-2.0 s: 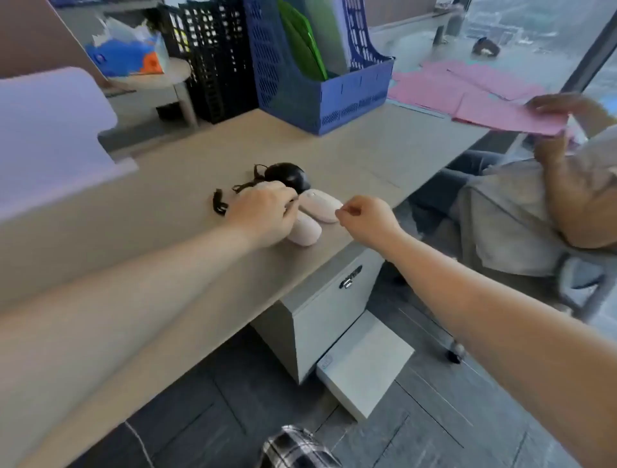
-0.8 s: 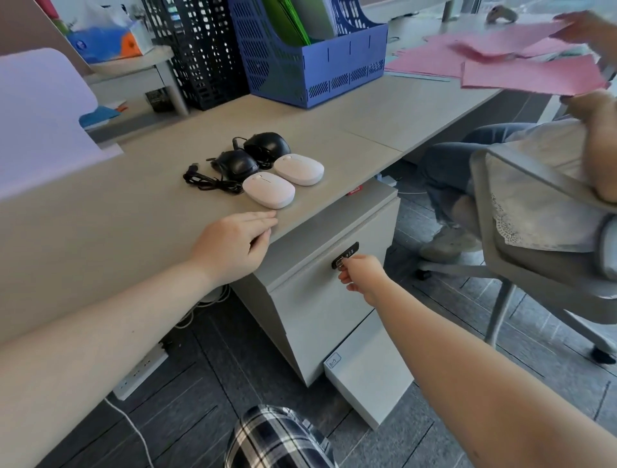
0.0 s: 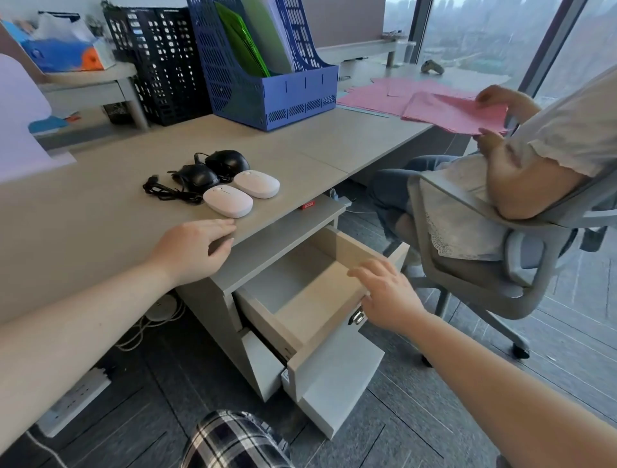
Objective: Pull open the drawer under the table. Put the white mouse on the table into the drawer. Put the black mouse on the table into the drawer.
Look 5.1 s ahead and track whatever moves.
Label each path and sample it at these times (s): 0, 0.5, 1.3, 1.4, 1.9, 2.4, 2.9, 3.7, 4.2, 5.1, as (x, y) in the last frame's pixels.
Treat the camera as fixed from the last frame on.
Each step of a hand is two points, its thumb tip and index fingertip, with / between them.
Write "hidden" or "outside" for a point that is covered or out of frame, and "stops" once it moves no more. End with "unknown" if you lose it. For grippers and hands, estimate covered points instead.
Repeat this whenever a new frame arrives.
grey cabinet drawer with lock: (323, 304) (333, 320) (343, 315) stops
white wireless mouse: (228, 201) (228, 201) (228, 201) (228, 201) (233, 196) (286, 208) (318, 284) (306, 288) stops
white wireless mouse: (256, 183) (256, 183) (256, 183) (256, 183) (253, 180) (315, 175) (342, 253) (319, 272) stops
left hand: (227, 241)/(235, 227) (225, 240)/(233, 224) (220, 210)/(205, 202) (235, 208)/(194, 192) (259, 206)/(208, 177) (313, 219)/(262, 187) (335, 290)/(296, 259) (324, 297)/(289, 276) (317, 263)/(304, 264) (220, 182)/(190, 168)
right hand: (366, 294)/(354, 276) (386, 306)/(400, 315) (325, 221)/(314, 224) (296, 192)/(289, 186) (244, 182)/(263, 166) (309, 181)/(319, 181) (337, 257)/(344, 254) (316, 274)/(329, 270) (337, 216)/(344, 234) (212, 164)/(231, 140)

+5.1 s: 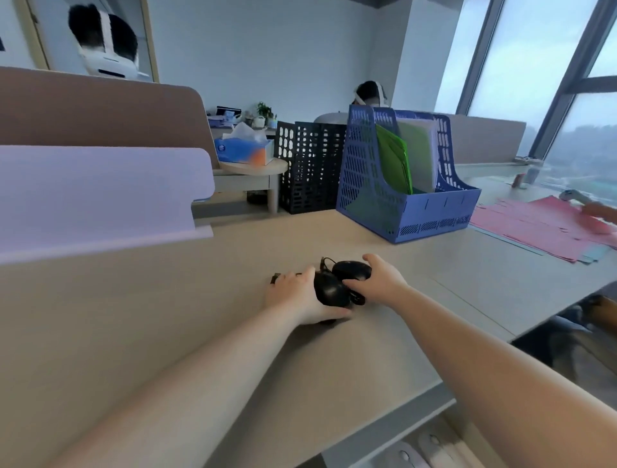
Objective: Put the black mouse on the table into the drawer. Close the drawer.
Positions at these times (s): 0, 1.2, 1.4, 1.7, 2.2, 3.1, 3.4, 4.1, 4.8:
grey cabinet drawer with lock: (448, 447) (448, 447) (448, 447) (448, 447) (448, 447) (448, 447) (448, 447) (448, 447) outside
black wired mouse: (330, 290) (344, 293) (382, 305) (503, 368) outside outside outside outside outside
black wired mouse: (353, 272) (394, 272) (448, 287) (595, 357) outside outside outside outside outside
left hand: (358, 313)/(318, 278) (370, 321)/(336, 258) (414, 339)/(367, 265) (565, 426)/(458, 302) outside/(553, 439) outside outside outside (407, 367)/(391, 346)
right hand: (343, 280)/(366, 254) (387, 284)/(402, 279) (435, 299)/(450, 291) (563, 368)/(576, 355) outside outside outside outside outside

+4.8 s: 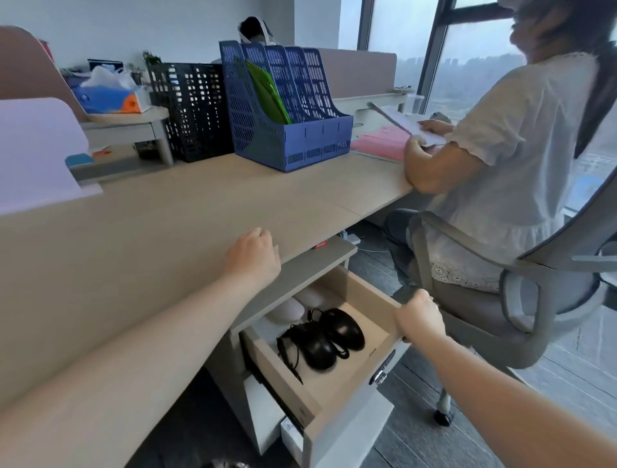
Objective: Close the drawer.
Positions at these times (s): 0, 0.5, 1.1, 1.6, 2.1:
grey cabinet drawer with lock: (333, 357) (305, 323) (295, 309) stops
left hand: (272, 244)/(264, 236) (264, 237)/(257, 239) (257, 232)/(254, 243) (257, 233)/(257, 237) (255, 235)/(258, 236)
right hand: (409, 310)/(410, 305) (351, 280)/(354, 275) (338, 281)/(334, 281) (340, 283)/(333, 282) (361, 279)/(354, 282)

